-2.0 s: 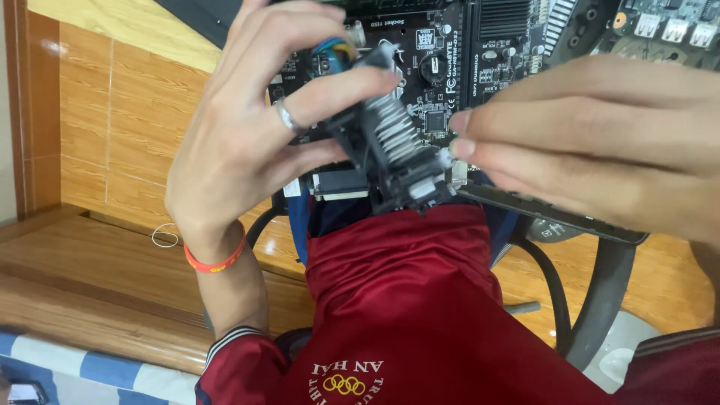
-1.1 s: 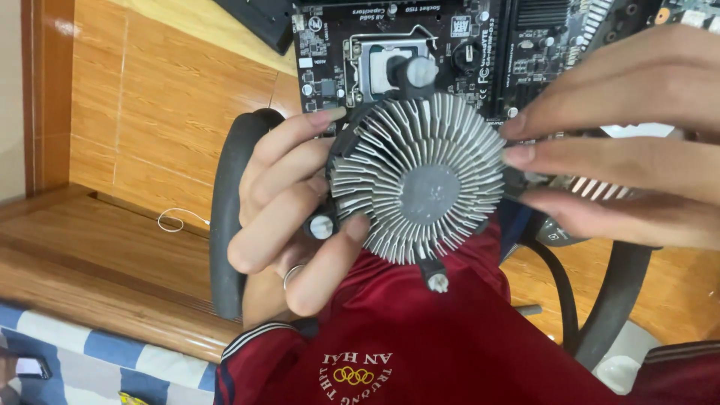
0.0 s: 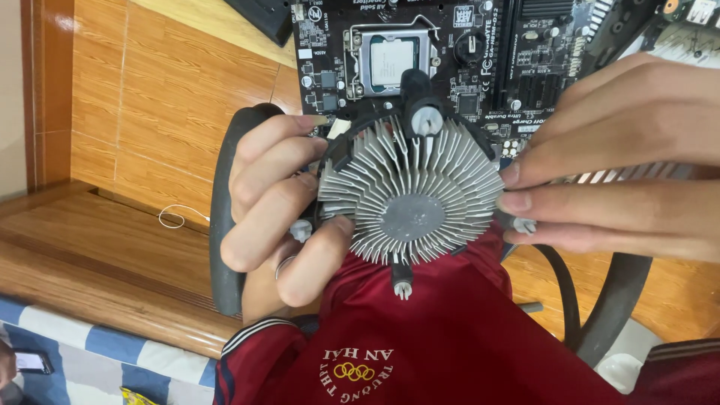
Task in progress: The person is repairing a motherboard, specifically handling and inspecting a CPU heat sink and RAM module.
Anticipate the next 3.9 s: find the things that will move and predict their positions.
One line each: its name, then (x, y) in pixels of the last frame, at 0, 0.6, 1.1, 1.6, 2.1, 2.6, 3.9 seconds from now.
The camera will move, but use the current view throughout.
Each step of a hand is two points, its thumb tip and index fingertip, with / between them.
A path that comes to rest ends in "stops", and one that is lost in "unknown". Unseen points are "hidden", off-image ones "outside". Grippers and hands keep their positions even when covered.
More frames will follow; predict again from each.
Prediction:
CPU heat sink with fan: (409, 191) (458, 160) (527, 156) (486, 131) (516, 132) (525, 108) (457, 124)
black motherboard with RAM: (434, 56) (434, 56) (434, 56) (434, 56) (434, 56) (426, 71) (405, 91)
left hand: (385, 214)/(350, 219) (396, 163)/(374, 170) (494, 226)/(426, 182) (483, 204)/(406, 134) (289, 94)/(293, 63) (322, 108)/(328, 112) (310, 110)/(320, 156)
right hand: (537, 238)/(514, 217) (603, 139)/(565, 106) (533, 263)/(570, 45) (481, 208)/(468, 98) (503, 165)/(511, 52) (534, 151)/(503, 49) (519, 169)/(402, 79)

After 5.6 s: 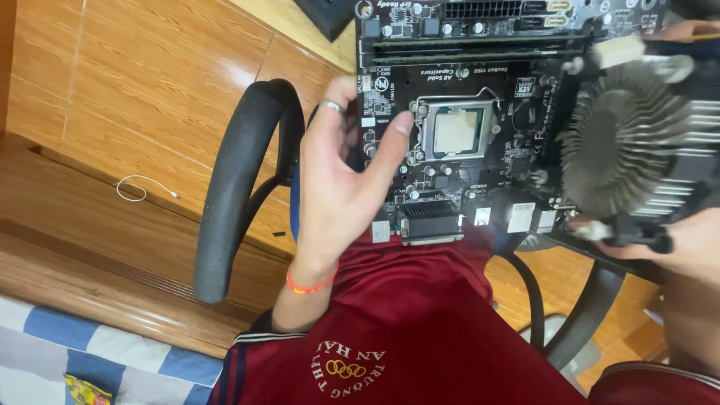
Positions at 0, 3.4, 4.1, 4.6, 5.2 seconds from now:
black motherboard with RAM: (489, 113) (548, 140) (555, 132) (523, 141) (492, 111)
left hand: (400, 119)/(390, 96) (504, 223)/(448, 148) (518, 222)/(454, 142) (563, 268)/(442, 128) (450, 186)/(359, 105)

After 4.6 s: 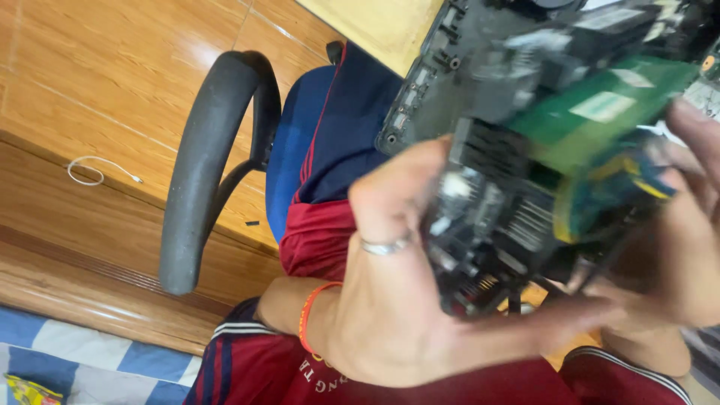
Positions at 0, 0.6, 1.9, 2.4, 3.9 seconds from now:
CPU heat sink with fan: hidden (507, 182) (600, 266) (612, 273) (556, 233)
black motherboard with RAM: (540, 163) (520, 110) (561, 158) (575, 165) (531, 127)
left hand: (593, 315)/(476, 150) (463, 207)/(369, 109) (525, 250)/(408, 162) (521, 255)/(420, 159) (469, 227)/(381, 124)

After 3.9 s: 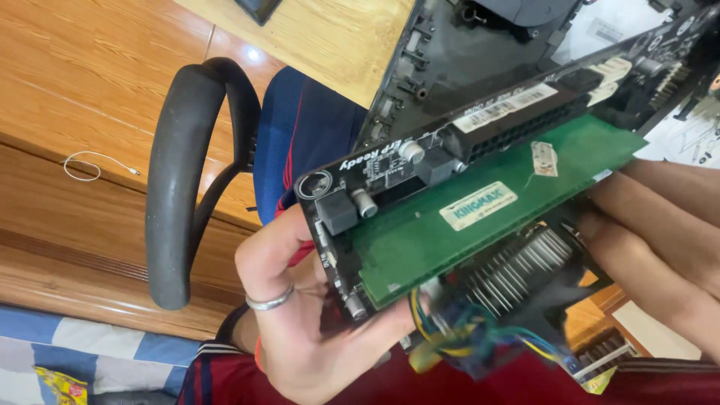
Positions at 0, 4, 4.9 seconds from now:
CPU heat sink with fan: (523, 281) (464, 295) (666, 218)
black motherboard with RAM: (495, 186) (447, 196) (476, 256)
left hand: (424, 300)/(321, 212) (376, 309)/(314, 188) (469, 398)/(384, 268)

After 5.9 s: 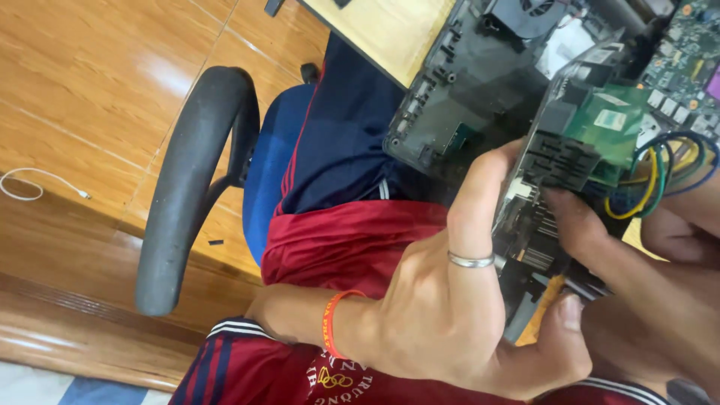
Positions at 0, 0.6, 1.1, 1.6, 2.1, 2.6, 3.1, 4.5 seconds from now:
CPU heat sink with fan: (568, 239) (557, 250) (564, 218) (531, 200) (570, 180) (596, 172) (568, 173) (549, 163)
black motherboard with RAM: (557, 174) (549, 191) (527, 173) (493, 153) (485, 153) (480, 149) (470, 147) (465, 154)
left hand: (562, 302)/(471, 158) (547, 323)/(466, 183) (528, 288)/(461, 149) (464, 259)/(420, 95) (456, 289)/(455, 109) (465, 291)/(451, 115) (462, 293)/(457, 116) (412, 270)/(452, 111)
right hand: (574, 280)/(563, 218) (545, 231)/(548, 213) (542, 193)/(568, 172) (587, 280)/(587, 224) (590, 263)/(525, 249) (576, 272)/(541, 228) (554, 257)/(513, 243) (562, 245)/(511, 205)

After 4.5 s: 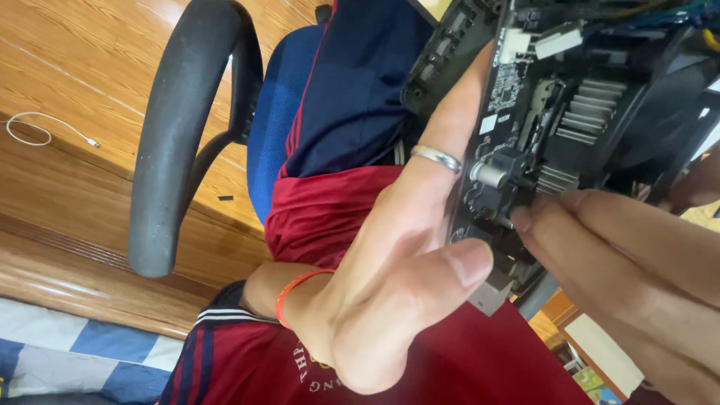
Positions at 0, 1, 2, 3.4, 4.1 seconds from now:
CPU heat sink with fan: (624, 135) (642, 111) (596, 162) (592, 119) (584, 97)
black motherboard with RAM: (540, 118) (590, 91) (598, 139) (598, 100) (595, 92)
left hand: (457, 276)/(517, 58) (514, 271)/(514, 32) (543, 295)/(506, 97) (496, 143)/(470, 10) (473, 89)/(474, 2)
right hand: (627, 237)/(568, 187) (574, 251)/(551, 224) (628, 130)/(596, 145) (673, 98)/(630, 118) (592, 197)/(625, 157)

